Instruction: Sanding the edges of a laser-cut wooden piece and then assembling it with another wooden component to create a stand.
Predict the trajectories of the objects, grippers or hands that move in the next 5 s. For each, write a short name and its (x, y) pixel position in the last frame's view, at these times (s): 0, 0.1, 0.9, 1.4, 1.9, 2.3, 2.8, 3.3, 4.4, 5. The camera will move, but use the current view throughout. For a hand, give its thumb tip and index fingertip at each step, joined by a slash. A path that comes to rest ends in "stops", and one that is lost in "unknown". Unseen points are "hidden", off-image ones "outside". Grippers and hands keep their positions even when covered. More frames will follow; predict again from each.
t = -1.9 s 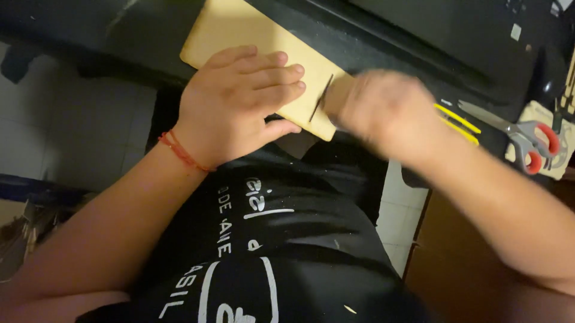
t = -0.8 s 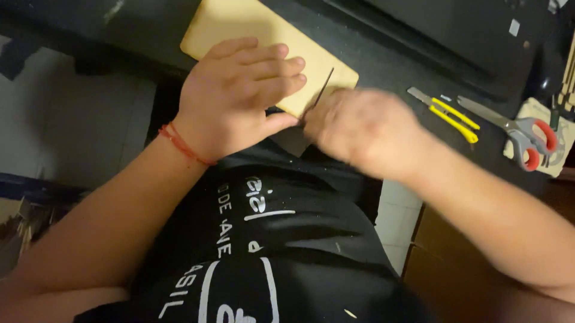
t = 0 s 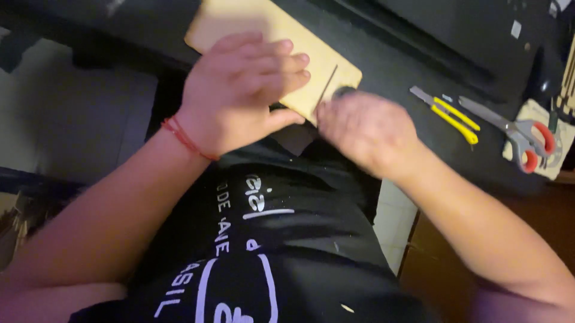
notched wooden panel with a slot: (271, 52) (274, 50) (274, 49) (273, 50) (284, 50) (284, 50) (284, 50) (284, 50) (274, 51) (278, 52)
small folded sandpaper piece: (322, 113) (320, 127) (332, 92) (327, 126) (363, 135) (364, 155) (368, 146) (346, 120) (348, 86) (360, 75)
reddish-brown sandpaper strip: hidden hidden hidden hidden hidden (375, 158) (403, 84) (402, 76) stops
left hand: (301, 118)/(306, 79) (302, 119)/(307, 81) (301, 119)/(305, 80) (298, 120)/(303, 83) (360, 158)/(345, 125) (358, 153)/(355, 155) (357, 137)/(357, 141) (345, 133)/(346, 141) (293, 117)/(305, 69) (297, 116)/(306, 68)
right hand: (330, 141)/(319, 128) (331, 150)/(322, 145) (332, 113)/(332, 101) (339, 140)/(331, 138) (379, 137)/(382, 124) (387, 156)/(393, 172) (412, 92)/(428, 77) (351, 139)/(347, 124) (363, 88)/(344, 83) (369, 81)/(356, 76)

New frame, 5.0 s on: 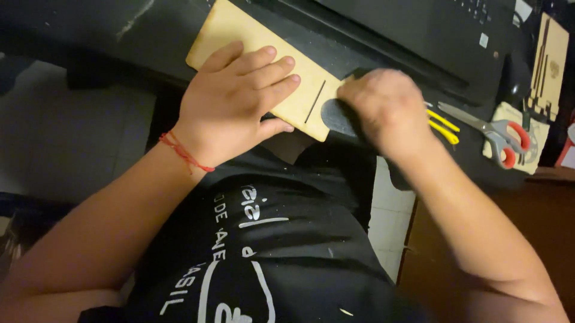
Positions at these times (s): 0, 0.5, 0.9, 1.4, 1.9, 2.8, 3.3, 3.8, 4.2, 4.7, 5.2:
notched wooden panel with a slot: (268, 70) (264, 82) (257, 87) (267, 83) (260, 84) (258, 92) (264, 89) (264, 88) (260, 92) (266, 88) (267, 93)
small folded sandpaper piece: (343, 88) (330, 103) (264, 67) (217, 38) (213, 35) (178, 57) (200, 49) (206, 28) (187, 68) (196, 72) (187, 95)
left hand: (288, 127)/(294, 83) (297, 142)/(302, 120) (302, 143)/(299, 124) (298, 133)/(301, 120) (293, 131)/(298, 123) (287, 130)/(287, 137) (296, 141)/(298, 133) (296, 139)/(297, 133) (294, 142)/(288, 141) (293, 136)/(286, 143) (289, 129)/(272, 149)
right hand: (352, 92)/(340, 89) (341, 110)/(330, 106) (273, 72)/(265, 72) (228, 41)/(219, 42) (215, 35)/(215, 38) (184, 73)/(178, 74) (199, 49)/(230, 64) (233, 18)/(238, 42) (186, 72)/(202, 73) (218, 64)/(216, 82) (204, 106)/(185, 98)

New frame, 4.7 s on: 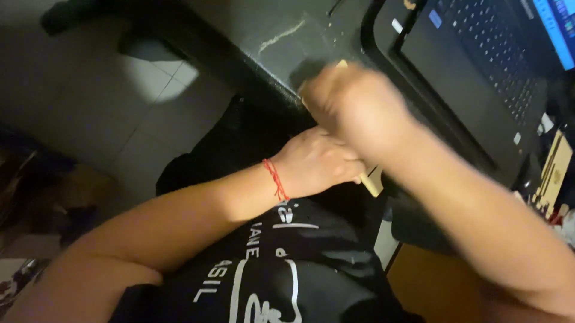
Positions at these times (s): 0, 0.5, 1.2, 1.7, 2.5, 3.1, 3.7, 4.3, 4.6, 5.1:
notched wooden panel with a slot: (358, 123) (355, 126) (359, 119) (390, 137) (325, 125) (326, 109) (332, 108) (337, 100) (340, 101) (326, 104)
small folded sandpaper piece: (305, 92) (293, 107) (427, 158) (393, 158) (352, 128) (336, 142) (337, 147) (392, 176) (335, 210) (335, 149)
left hand: (359, 167)/(352, 171) (355, 160)/(336, 172) (335, 149)/(365, 107) (328, 169)/(380, 127) (285, 144)/(276, 103) (305, 121)/(301, 129) (309, 117)/(308, 127) (322, 129)/(316, 136) (326, 129)/(317, 136) (310, 127)/(304, 131)
right hand: (325, 91)/(318, 105) (301, 120)/(292, 109) (443, 163)/(447, 163) (398, 170)/(397, 160) (351, 142)/(349, 140) (344, 154)/(335, 146) (343, 154)/(335, 151) (394, 194)/(377, 190) (348, 224)/(337, 215) (343, 171)/(325, 166)

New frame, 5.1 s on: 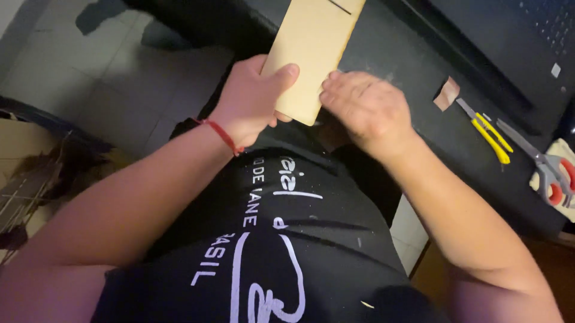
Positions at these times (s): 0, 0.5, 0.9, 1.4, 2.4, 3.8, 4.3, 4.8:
notched wooden panel with a slot: (313, 45) (318, 40) (311, 62) (315, 67) (316, 67) stops
small folded sandpaper piece: (324, 90) (299, 134) (314, 114) (337, 84) (347, 72) (379, 46) (370, 35) (354, 62)
left hand: (297, 71)/(294, 82) (297, 62)/(295, 76) (293, 77)/(286, 92) (295, 82)/(290, 88) (295, 80)/(291, 87) (297, 83)/(292, 93) stops
right hand: (334, 114)/(316, 112) (326, 134)/(320, 131) (317, 129)/(310, 121) (345, 91)/(333, 89) (359, 77)/(340, 75) (390, 55)/(383, 34) (380, 49)/(369, 41) (368, 68)/(348, 67)

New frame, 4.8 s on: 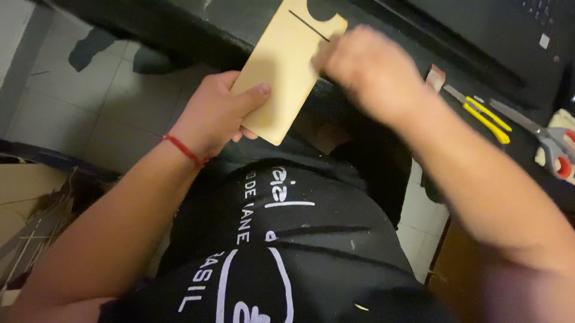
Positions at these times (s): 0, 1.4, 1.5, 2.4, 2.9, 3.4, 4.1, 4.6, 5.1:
notched wooden panel with a slot: (286, 70) (301, 76) (299, 73) (311, 108) (314, 120) (313, 119) (314, 120) (314, 116) (314, 114)
small folded sandpaper piece: (320, 59) (319, 101) (317, 99) (341, 111) (358, 113) (340, 124) (349, 112) (364, 78) (366, 74)
left hand: (267, 87)/(265, 98) (286, 99)/(285, 103) (285, 100)/(283, 104) (290, 131)/(291, 141) (294, 142)/(293, 153) (294, 145)/(292, 159) (293, 145)/(295, 157) (294, 145)/(296, 153) (297, 143)/(297, 149)
right hand: (335, 63)/(314, 65) (337, 95)/(323, 93) (332, 99)/(322, 91) (345, 126)/(335, 120) (362, 137)/(349, 129) (359, 133)/(340, 124) (369, 124)/(346, 115) (380, 106)/(356, 92) (386, 107)/(356, 85)

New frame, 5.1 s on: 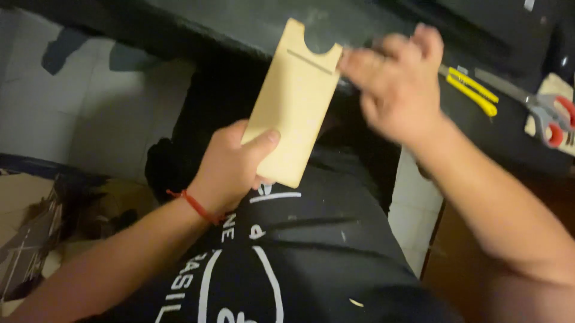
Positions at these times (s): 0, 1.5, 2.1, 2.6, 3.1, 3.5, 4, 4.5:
small folded sandpaper piece: (344, 57) (338, 55) (348, 47) (339, 62) (345, 68) (333, 60) (298, 43) (296, 52)
right hand: (367, 92)/(334, 70) (352, 101)/(338, 64) (343, 107)/(343, 60) (342, 105)/(337, 65) (336, 113)/(340, 67) (324, 120)/(327, 73) (283, 91)/(300, 45) (280, 100)/(296, 52)

